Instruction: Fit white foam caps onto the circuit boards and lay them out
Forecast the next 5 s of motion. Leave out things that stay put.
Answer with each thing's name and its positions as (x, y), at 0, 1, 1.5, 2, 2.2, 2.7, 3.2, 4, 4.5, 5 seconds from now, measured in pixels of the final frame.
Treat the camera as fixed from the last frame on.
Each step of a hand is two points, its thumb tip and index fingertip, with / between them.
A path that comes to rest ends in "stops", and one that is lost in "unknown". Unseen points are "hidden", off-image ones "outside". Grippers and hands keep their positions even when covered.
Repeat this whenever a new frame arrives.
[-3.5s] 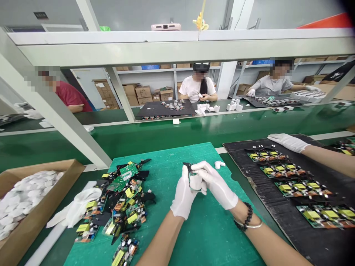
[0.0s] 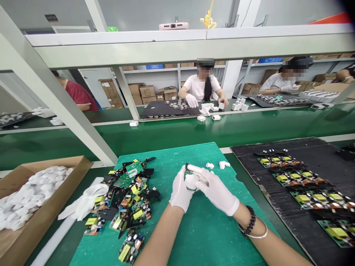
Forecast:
green circuit board with black flap: (189, 177) (189, 179) (192, 176) (194, 179) (192, 177) (186, 172) (186, 171) (183, 172) (184, 172) (187, 172)
bunch of white foam caps: (191, 182) (191, 182) (194, 183) (198, 184) (196, 179) (192, 174) (191, 170) (187, 172) (188, 175) (191, 175)
right hand: (196, 183)/(189, 166) (197, 177)/(190, 168) (198, 177)/(193, 169) (199, 172)/(195, 168) (195, 175)/(192, 165) (194, 186)/(187, 173) (196, 183)/(188, 169) (198, 182)/(189, 168) (193, 185)/(185, 172) (198, 175)/(201, 156)

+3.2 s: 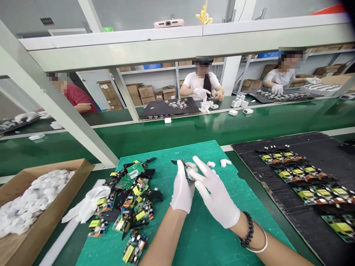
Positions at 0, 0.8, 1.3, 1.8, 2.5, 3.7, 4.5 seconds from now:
green circuit board with black flap: (187, 171) (184, 171) (184, 172) (188, 172) (193, 175) (193, 174) (197, 176)
bunch of white foam caps: (192, 170) (188, 171) (189, 174) (191, 174) (197, 178) (197, 179) (201, 180)
left hand: (180, 160)/(190, 165) (177, 161)/(186, 164) (176, 163)/(189, 168) (184, 161)/(194, 162) (189, 164)/(207, 167) (190, 165)/(203, 163) (192, 164)/(206, 166)
right hand: (197, 182)/(189, 169) (199, 182)/(189, 168) (194, 185)/(185, 172) (199, 174)/(201, 155) (198, 183)/(195, 164) (195, 187)/(194, 161) (200, 182)/(195, 164)

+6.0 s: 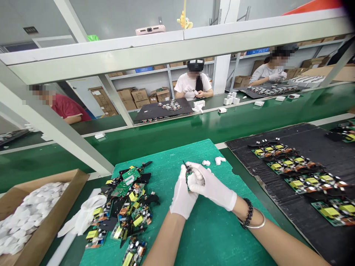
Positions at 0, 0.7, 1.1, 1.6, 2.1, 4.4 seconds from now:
green circuit board with black flap: (190, 177) (189, 176) (190, 176) (187, 175) (187, 174) (169, 164)
left hand: (186, 165)/(198, 165) (185, 164)/(193, 167) (186, 163)/(195, 167) (185, 163)/(193, 168) (182, 163)/(190, 166) (170, 171)/(166, 153)
right hand: (192, 187)/(187, 164) (198, 182)/(188, 165) (196, 178)/(188, 164) (196, 181)/(186, 165) (193, 181)/(188, 160) (181, 178)/(178, 175)

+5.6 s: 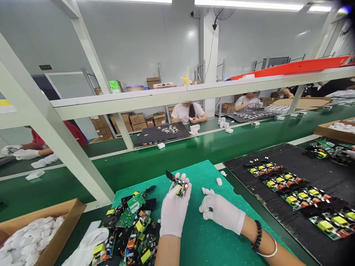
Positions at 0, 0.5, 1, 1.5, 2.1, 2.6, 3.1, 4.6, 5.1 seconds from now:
green circuit board with black flap: (179, 186) (183, 186) (183, 188) (183, 189) (182, 191) (178, 190) (176, 189) (199, 203) (203, 201)
left hand: (177, 191)/(174, 176) (182, 189)/(179, 175) (183, 195)/(181, 178) (180, 186)/(186, 178) (183, 190)/(183, 176) (180, 191)/(185, 181) (172, 191)/(180, 181) (193, 185)/(201, 182) (200, 185)/(202, 180)
right hand: (204, 215)/(202, 216) (208, 215)/(204, 216) (208, 208)/(202, 212) (203, 213)/(199, 195) (205, 209)/(198, 196) (185, 218)/(183, 188) (185, 198)/(183, 196) (202, 190)/(197, 191) (204, 186)/(197, 176)

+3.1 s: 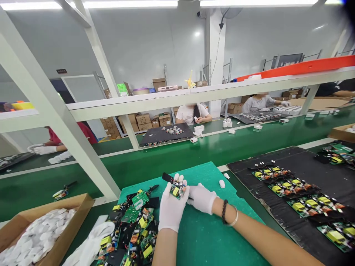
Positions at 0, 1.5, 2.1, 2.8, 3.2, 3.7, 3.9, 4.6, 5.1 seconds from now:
green circuit board with black flap: (177, 188) (200, 203) (203, 201) (206, 200) (208, 199) (209, 198) (209, 199) (204, 199) (203, 200)
left hand: (173, 190)/(181, 181) (193, 185)/(202, 183) (201, 186)/(203, 181) (199, 187)/(200, 178) (204, 189)/(201, 178) (206, 190)/(203, 178) (206, 190)/(204, 178) (198, 185)/(197, 178) (196, 184)/(197, 178)
right hand: (186, 197)/(184, 196) (202, 191)/(198, 191) (205, 187)/(199, 177) (207, 190)/(200, 173) (205, 190)/(202, 172) (205, 191)/(202, 171) (204, 192)/(203, 171) (202, 193)/(199, 173) (205, 195)/(197, 176)

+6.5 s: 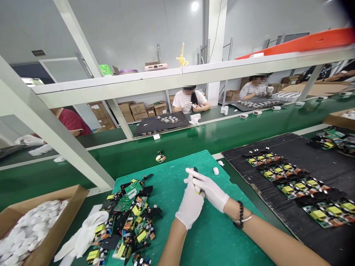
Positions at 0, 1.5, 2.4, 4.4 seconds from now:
green circuit board with black flap: (197, 188) (194, 188) (185, 186) (199, 187)
left hand: (204, 189)/(195, 169) (194, 178)/(199, 173) (184, 178)/(187, 179) (191, 179)/(201, 176)
right hand: (193, 179)/(187, 171) (202, 175)/(191, 165) (199, 176)/(190, 167) (195, 178)/(188, 170)

